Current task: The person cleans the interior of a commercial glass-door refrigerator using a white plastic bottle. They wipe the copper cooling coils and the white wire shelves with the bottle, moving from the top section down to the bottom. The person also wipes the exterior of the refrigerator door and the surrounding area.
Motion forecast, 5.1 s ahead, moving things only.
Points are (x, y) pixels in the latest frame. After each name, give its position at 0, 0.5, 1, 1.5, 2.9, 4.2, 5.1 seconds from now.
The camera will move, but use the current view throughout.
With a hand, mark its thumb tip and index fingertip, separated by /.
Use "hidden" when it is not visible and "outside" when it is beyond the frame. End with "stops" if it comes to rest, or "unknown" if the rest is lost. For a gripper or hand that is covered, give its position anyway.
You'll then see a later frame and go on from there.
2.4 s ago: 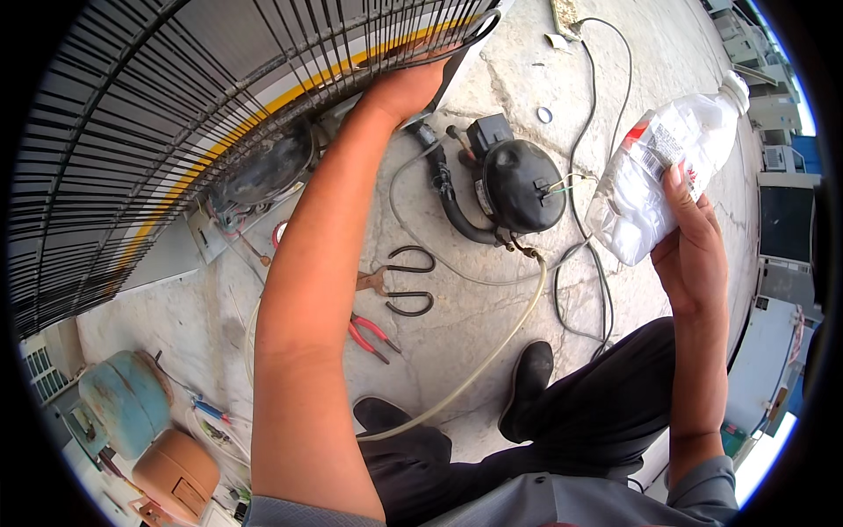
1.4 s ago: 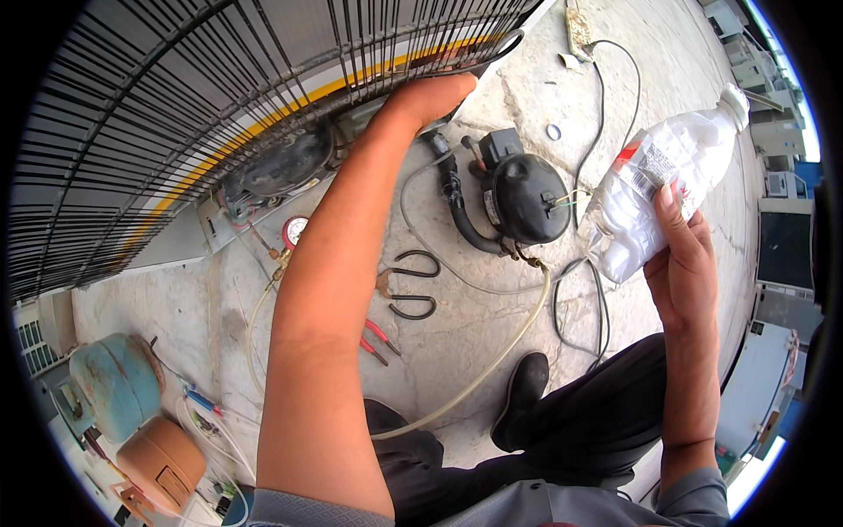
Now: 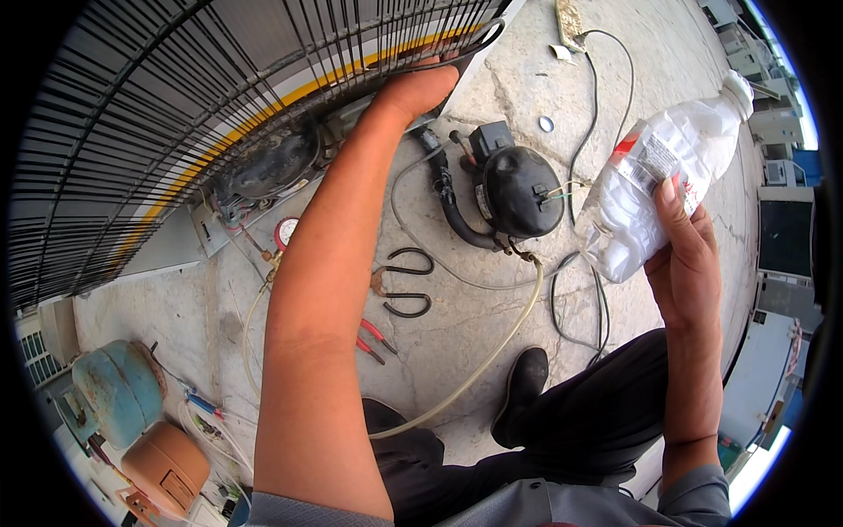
clear plastic bottle with white cap: (661, 174) (660, 173) (659, 172) (659, 173) (629, 149) (619, 168) (619, 168)
left hand: (453, 68)/(458, 60) (456, 66)/(464, 58) (455, 67)/(463, 58) (460, 63)/(468, 52) (391, 157)/(396, 109) unknown
right hand: (673, 181)/(643, 166) (672, 180)/(642, 163) (670, 179)/(640, 163) (671, 180)/(643, 163) (627, 151)/(626, 157) (704, 78)/(700, 96) (571, 48)/(568, 43)

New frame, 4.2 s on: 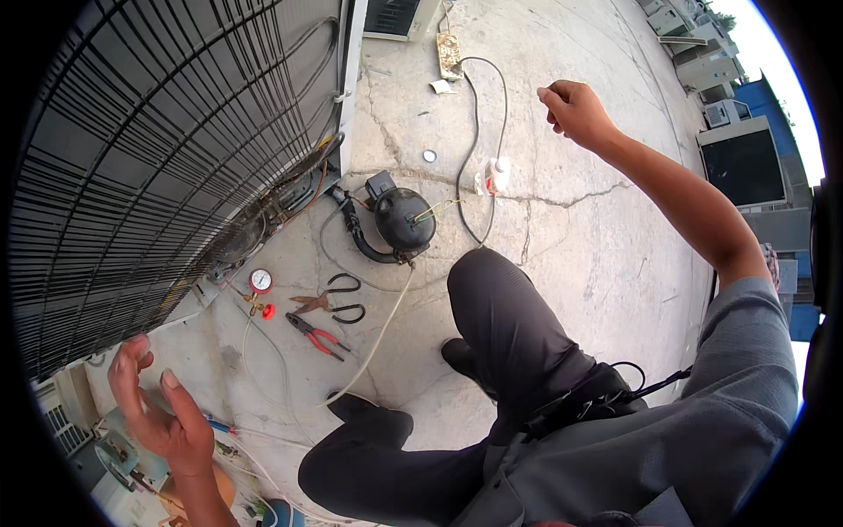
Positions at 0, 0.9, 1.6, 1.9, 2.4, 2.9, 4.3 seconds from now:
power plug with grey cord: (456, 67) (469, 67) (472, 70) (453, 90) stops
left hand: (164, 375)/(127, 343) (369, 33)/(418, 14) (397, 28)/(426, 17) (410, 29)/(422, 21) (359, 259)/(354, 253) (265, 274)/(255, 291) (247, 273)/(254, 281)
right hand: (540, 95)/(546, 108) (465, 79)/(462, 74) (476, 86)/(478, 74) (472, 103)/(467, 82) (360, 242)/(362, 230) (273, 313)/(286, 300) (268, 316)/(270, 311)

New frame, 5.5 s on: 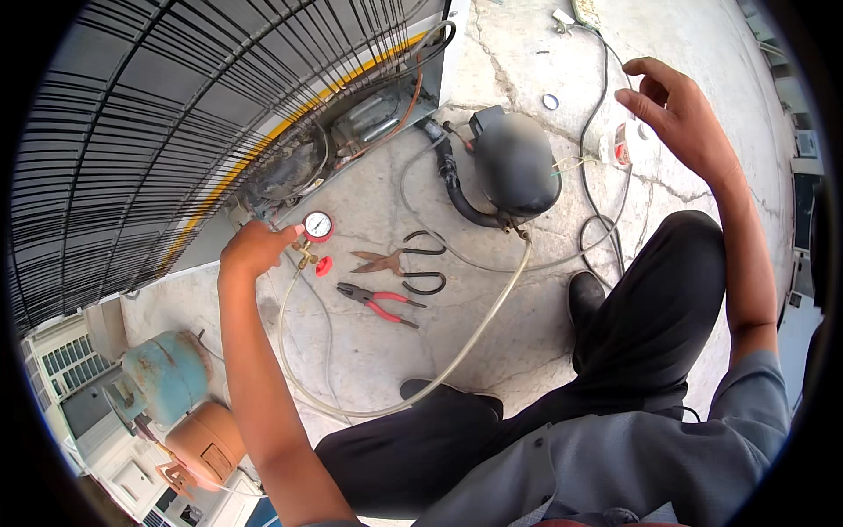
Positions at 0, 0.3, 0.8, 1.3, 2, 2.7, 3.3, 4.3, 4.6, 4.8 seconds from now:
clear plastic bottle with white cap: (622, 142) (622, 142) (628, 140) (714, 120) hidden hidden hidden hidden hidden hidden
left hand: (303, 230)/(281, 252) (359, 223)/(332, 235) (391, 373)/(367, 327) (447, 422)/(435, 383) outside outside unknown
right hand: (634, 94)/(640, 82) (677, 170)/(679, 158) (622, 140)/(635, 144) (680, 121)/(671, 112) unknown

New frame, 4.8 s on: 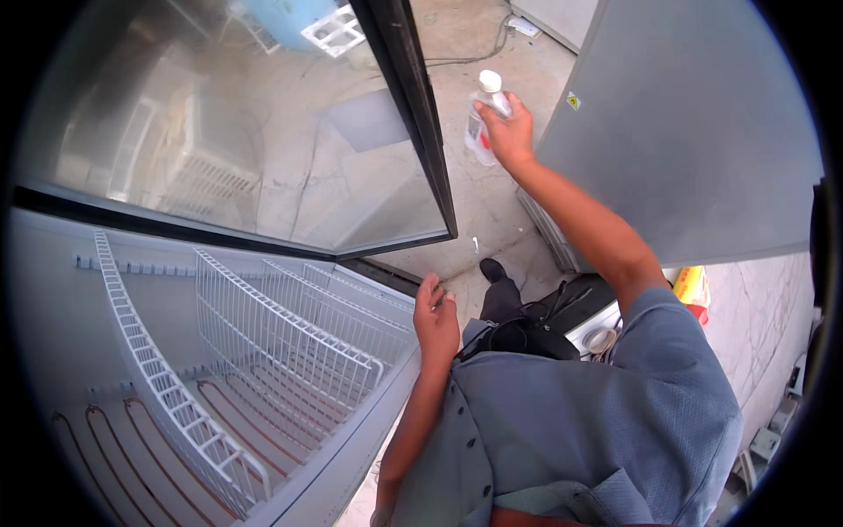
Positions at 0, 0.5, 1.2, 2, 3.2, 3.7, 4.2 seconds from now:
clear plastic bottle with white cap: (486, 121) (436, 82) (370, 197) (440, 258) (428, 283) (387, 312) (377, 352)
left hand: (447, 296)/(429, 275) (427, 316)/(413, 312) (387, 226)/(364, 239) (448, 259)/(446, 275) (430, 290)/(435, 300) (423, 277)/(425, 293) (453, 265)/(457, 280)
right hand: (472, 109)/(482, 101) (429, 70)/(429, 68) (374, 199)/(358, 201) (445, 257)/(443, 272) (435, 283)/(433, 293) (394, 326)/(389, 327) (379, 364)/(372, 365)

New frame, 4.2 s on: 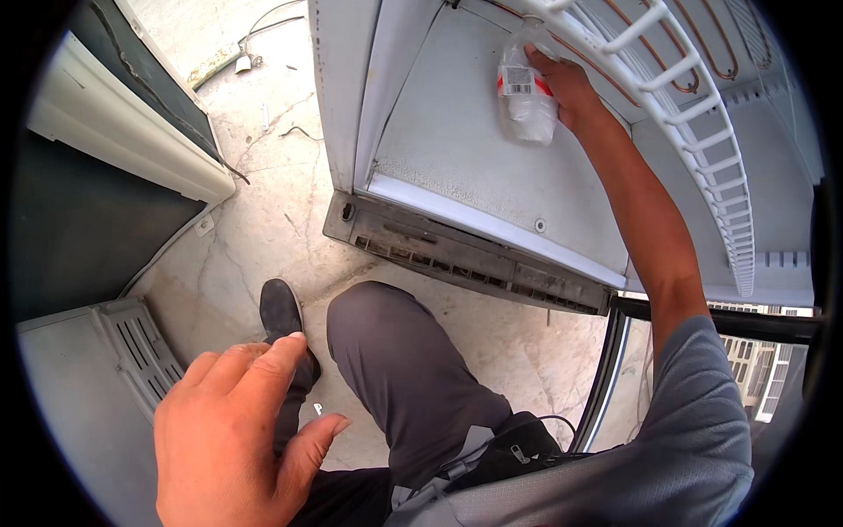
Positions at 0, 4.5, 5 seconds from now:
left hand: (327, 427)/(293, 352) (296, 480)/(268, 394) (301, 477)/(271, 394)

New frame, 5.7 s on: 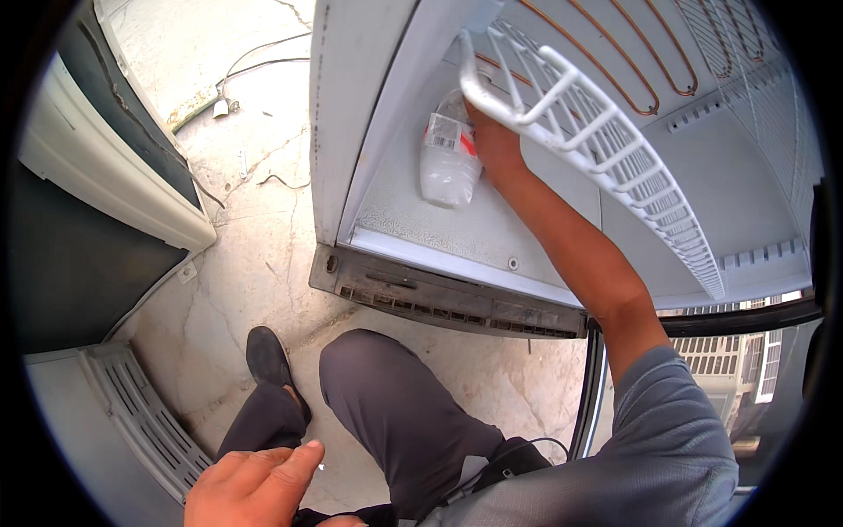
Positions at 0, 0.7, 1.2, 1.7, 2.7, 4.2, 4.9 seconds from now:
clear plastic bottle with white cap: (450, 148) (441, 302) hidden hidden hidden hidden hidden
left hand: (344, 522)/(310, 449) (249, 277)/(220, 225) (268, 297)/(243, 265) unknown
right hand: (462, 95)/(461, 103) (428, 302)/(438, 258) unknown

